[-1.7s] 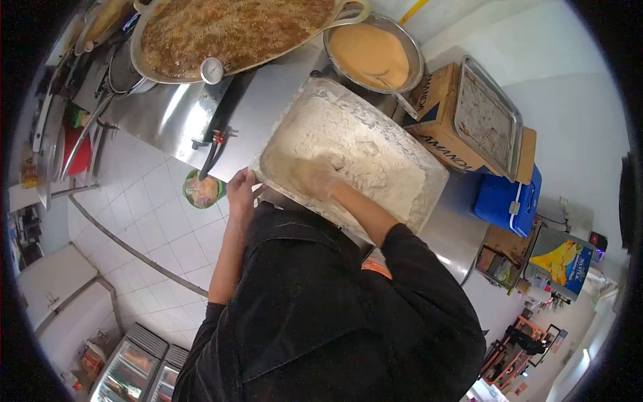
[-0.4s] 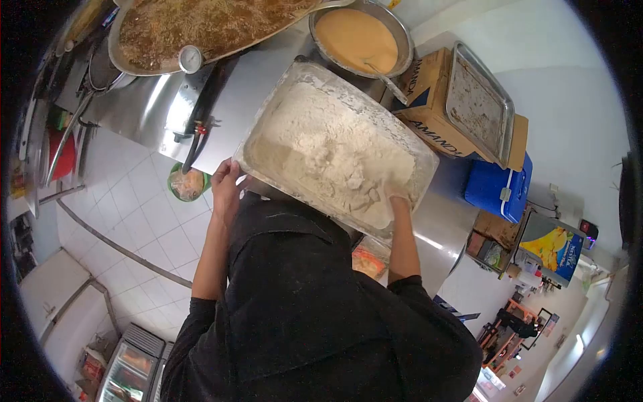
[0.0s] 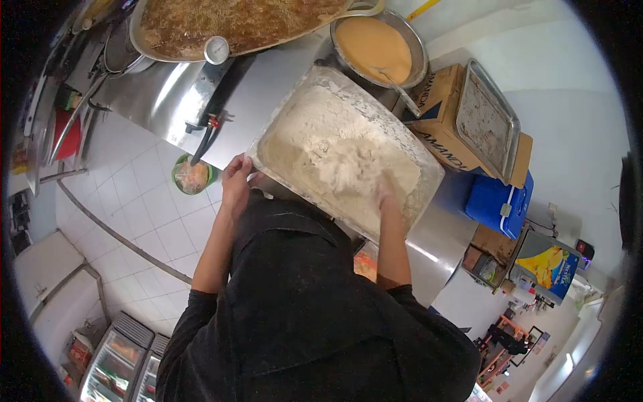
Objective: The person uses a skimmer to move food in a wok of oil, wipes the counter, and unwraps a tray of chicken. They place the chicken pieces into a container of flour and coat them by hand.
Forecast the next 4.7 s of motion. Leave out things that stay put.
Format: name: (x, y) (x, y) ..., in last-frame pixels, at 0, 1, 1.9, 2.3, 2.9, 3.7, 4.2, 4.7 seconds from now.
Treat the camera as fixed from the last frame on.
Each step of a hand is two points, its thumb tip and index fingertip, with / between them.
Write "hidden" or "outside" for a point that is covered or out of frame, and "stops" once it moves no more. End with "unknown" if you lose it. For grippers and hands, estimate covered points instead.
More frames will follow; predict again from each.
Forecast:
flour-coated chicken pieces: (344, 163) (341, 157) (352, 170) (333, 166) (381, 177) (359, 162) (334, 162) (352, 163)
right hand: (377, 168)/(374, 169) (359, 179)/(368, 162) (346, 175)/(353, 163) (314, 167)/(314, 156) (370, 182)/(377, 174) (367, 169)/(371, 158) (312, 165)/(315, 161) (378, 186)/(381, 186)

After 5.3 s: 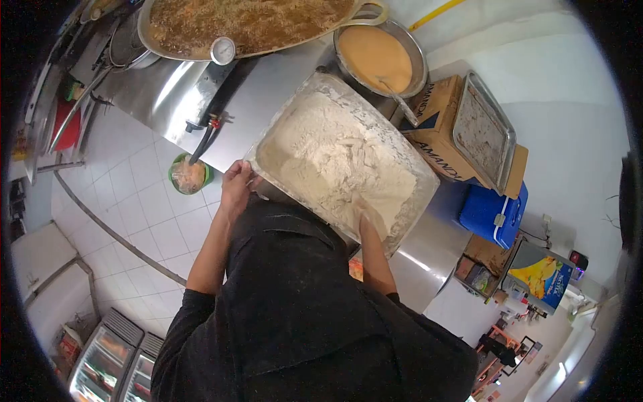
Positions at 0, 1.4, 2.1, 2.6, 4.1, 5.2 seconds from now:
right hand: (358, 197)/(359, 195) (329, 197)/(341, 172) (386, 177)/(397, 168) (368, 148)/(369, 143) (358, 169)/(367, 162) (368, 193)/(365, 190)

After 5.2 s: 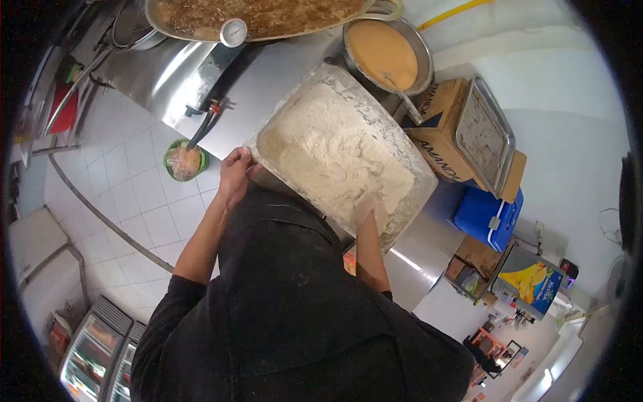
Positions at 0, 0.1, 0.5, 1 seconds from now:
flour-coated chicken pieces: (354, 161) (358, 170) (344, 153) (341, 154)
right hand: (366, 188)/(363, 185) (378, 188)/(371, 184) (337, 161)/(357, 150) (361, 154)/(365, 145)

